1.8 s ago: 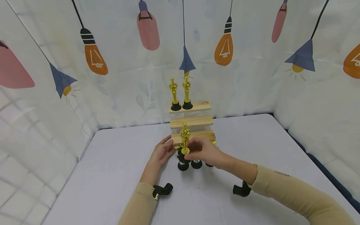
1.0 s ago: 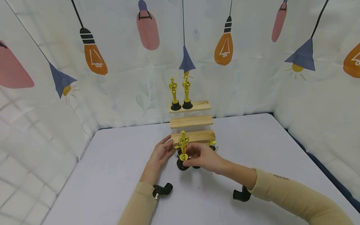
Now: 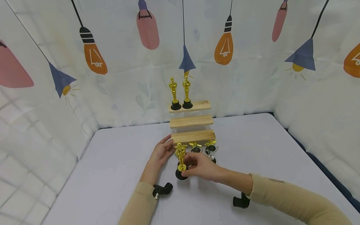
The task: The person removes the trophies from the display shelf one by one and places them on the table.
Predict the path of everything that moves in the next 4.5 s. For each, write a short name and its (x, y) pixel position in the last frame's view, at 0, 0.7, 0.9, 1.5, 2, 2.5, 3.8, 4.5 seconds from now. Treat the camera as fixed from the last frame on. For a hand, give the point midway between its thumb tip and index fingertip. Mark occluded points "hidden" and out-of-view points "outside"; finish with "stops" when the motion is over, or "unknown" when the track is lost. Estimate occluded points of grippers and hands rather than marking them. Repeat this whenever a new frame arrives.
gold statuette trophy: (181, 161) (182, 166) (183, 167) stops
right hand: (175, 171) (177, 174) (177, 176) (177, 179) (177, 179) (176, 178) (180, 173) (180, 163)

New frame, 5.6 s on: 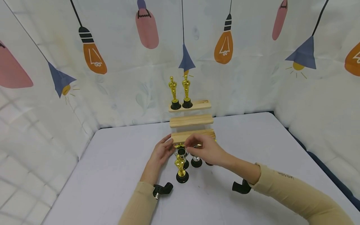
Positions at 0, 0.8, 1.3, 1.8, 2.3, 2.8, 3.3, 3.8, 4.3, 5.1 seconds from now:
gold statuette trophy: (187, 92) (187, 92) (187, 92) (187, 92) (187, 92) (186, 92) (186, 92) (187, 92) (190, 94) (192, 101)
right hand: (180, 149) (186, 134) (187, 116) (187, 106) (184, 100) (182, 99) (180, 99) (181, 99) (183, 101) (185, 109)

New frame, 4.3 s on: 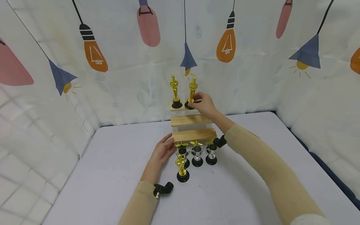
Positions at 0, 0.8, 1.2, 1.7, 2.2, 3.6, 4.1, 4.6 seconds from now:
gold statuette trophy: (192, 93) (194, 100) (194, 104) (191, 109) (188, 114) (189, 125) (190, 128) (194, 134)
right hand: (184, 100) (186, 108) (187, 112) (184, 118) (182, 125) (182, 136) (183, 141) (187, 146)

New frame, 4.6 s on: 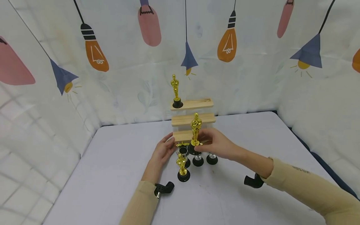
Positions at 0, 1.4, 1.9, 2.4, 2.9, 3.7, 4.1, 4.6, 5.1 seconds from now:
gold statuette trophy: (195, 134) (200, 162) (200, 165) (200, 168) (200, 167) stops
right hand: (188, 145) (194, 172) (195, 175) (195, 176) (194, 175) (193, 172) (196, 174) (203, 169) (213, 157)

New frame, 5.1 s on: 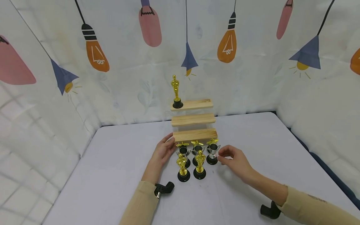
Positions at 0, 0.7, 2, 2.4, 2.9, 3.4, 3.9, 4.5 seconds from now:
right hand: (213, 157) (217, 135) (196, 111) (188, 109) (183, 109) (179, 104) (176, 101) (173, 101)

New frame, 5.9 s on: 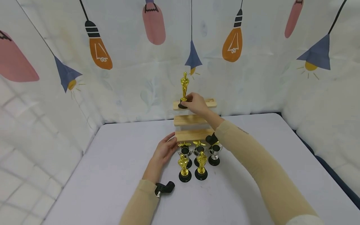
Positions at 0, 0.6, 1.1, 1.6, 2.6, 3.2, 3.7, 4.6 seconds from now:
gold statuette trophy: (184, 90) (187, 91) (186, 99) (197, 110) (220, 137) (225, 154) (227, 158) (222, 161)
right hand: (177, 100) (180, 102) (180, 109) (190, 121) (211, 147) (217, 162) (220, 166) (215, 169)

